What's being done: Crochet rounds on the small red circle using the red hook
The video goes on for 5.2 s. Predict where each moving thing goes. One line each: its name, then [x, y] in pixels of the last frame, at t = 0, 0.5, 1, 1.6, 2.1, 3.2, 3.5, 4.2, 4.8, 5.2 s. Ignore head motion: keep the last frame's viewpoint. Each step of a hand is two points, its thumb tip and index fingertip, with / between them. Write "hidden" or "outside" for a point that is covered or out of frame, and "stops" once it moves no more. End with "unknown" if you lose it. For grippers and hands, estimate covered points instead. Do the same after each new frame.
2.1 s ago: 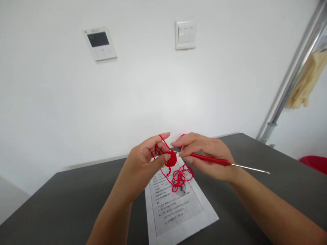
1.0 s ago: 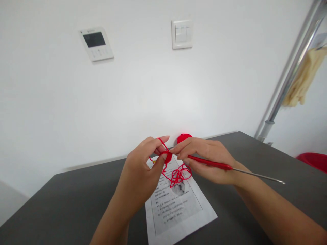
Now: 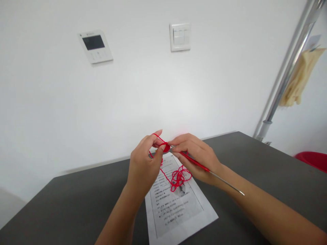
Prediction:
red-handled crochet hook: [198, 165] [204, 147] [204, 164] [195, 166] [201, 164] [211, 176] [209, 167] [211, 163] [213, 161] [210, 158]
small red crocheted circle: [166, 148] [166, 153] [164, 153] [165, 150] [165, 157] [153, 160] [153, 161] [155, 160] [153, 162] [153, 162]
left hand: [162, 145]/[166, 144] [168, 147]/[168, 138] [166, 147]/[169, 148] [169, 149]/[165, 132] [172, 154]/[177, 141] [160, 158]/[170, 146] [160, 158]/[170, 145] [160, 156]/[167, 141] [157, 159]/[167, 149] [160, 161]/[165, 152]
right hand: [176, 155]/[171, 155] [178, 151]/[177, 150] [178, 158]/[173, 161] [172, 154]/[170, 155] [174, 158]/[169, 158] [181, 171]/[173, 172] [182, 167]/[174, 169] [182, 159]/[177, 162] [183, 164]/[179, 168] [187, 164]/[182, 165]

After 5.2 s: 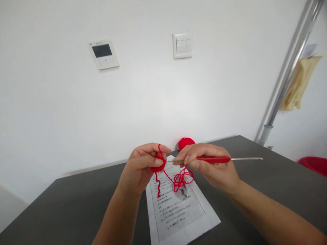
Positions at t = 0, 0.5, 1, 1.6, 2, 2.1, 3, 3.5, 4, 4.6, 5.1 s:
red-handled crochet hook: [213, 160] [215, 179] [216, 160] [213, 159] [214, 155] [215, 155] [211, 173] [200, 178] [202, 159] [210, 166] [207, 164]
small red crocheted circle: [158, 164] [170, 162] [174, 160] [171, 160] [170, 164] [170, 165] [173, 155] [176, 154] [165, 149] [172, 159] [170, 157]
left hand: [165, 163]/[170, 154] [179, 160]/[179, 146] [176, 156]/[176, 148] [171, 155]/[172, 147] [170, 158]/[172, 150] [170, 158]/[173, 152] [171, 152]/[171, 142] [178, 150]/[174, 138] [163, 146]/[168, 144] [178, 158]/[180, 151] [175, 152]/[173, 141]
right hand: [191, 165]/[186, 167] [185, 168]/[178, 169] [188, 159]/[183, 160] [188, 159]/[183, 160] [192, 161]/[188, 164] [192, 162]/[189, 166] [183, 164]/[176, 163] [180, 161]/[176, 158] [178, 153]/[176, 154] [184, 163]/[179, 165] [182, 158]/[178, 160]

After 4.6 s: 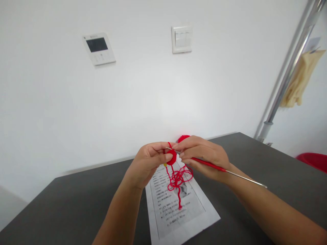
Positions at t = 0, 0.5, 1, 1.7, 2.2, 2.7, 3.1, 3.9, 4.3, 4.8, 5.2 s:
red-handled crochet hook: [211, 165] [207, 163] [193, 174] [211, 167] [217, 166] [218, 171] [219, 163] [215, 157] [211, 155] [218, 162] [210, 170]
small red crocheted circle: [171, 157] [169, 155] [170, 150] [165, 158] [158, 159] [167, 162] [172, 158] [171, 158] [168, 162] [169, 161] [174, 159]
left hand: [177, 156]/[179, 149] [175, 150]/[172, 138] [177, 148]/[170, 132] [170, 152]/[175, 137] [164, 156]/[173, 145] [176, 159]/[176, 145] [179, 160]/[177, 142] [172, 153]/[171, 141] [168, 156]/[170, 144] [166, 154]/[168, 143] [167, 154]/[175, 149]
right hand: [183, 162]/[178, 164] [181, 156]/[177, 159] [173, 157]/[175, 159] [179, 161]/[177, 161] [186, 166]/[184, 167] [184, 166]/[182, 167] [186, 160]/[186, 162] [186, 157]/[185, 158] [188, 160]/[187, 160] [188, 162]/[187, 167] [182, 163]/[178, 165]

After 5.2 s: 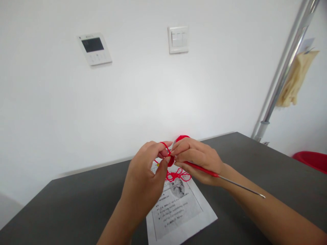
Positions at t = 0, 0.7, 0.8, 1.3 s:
red-handled crochet hook: [206, 171] [200, 169] [197, 170] [192, 157]
small red crocheted circle: [170, 160] [172, 153] [172, 152] [162, 147]
left hand: [164, 154]/[172, 150] [175, 149]/[171, 139] [174, 146]/[172, 139] [159, 144]/[163, 136]
right hand: [178, 163]/[174, 166] [176, 159]/[172, 158] [175, 158]/[173, 157] [170, 151]/[169, 151]

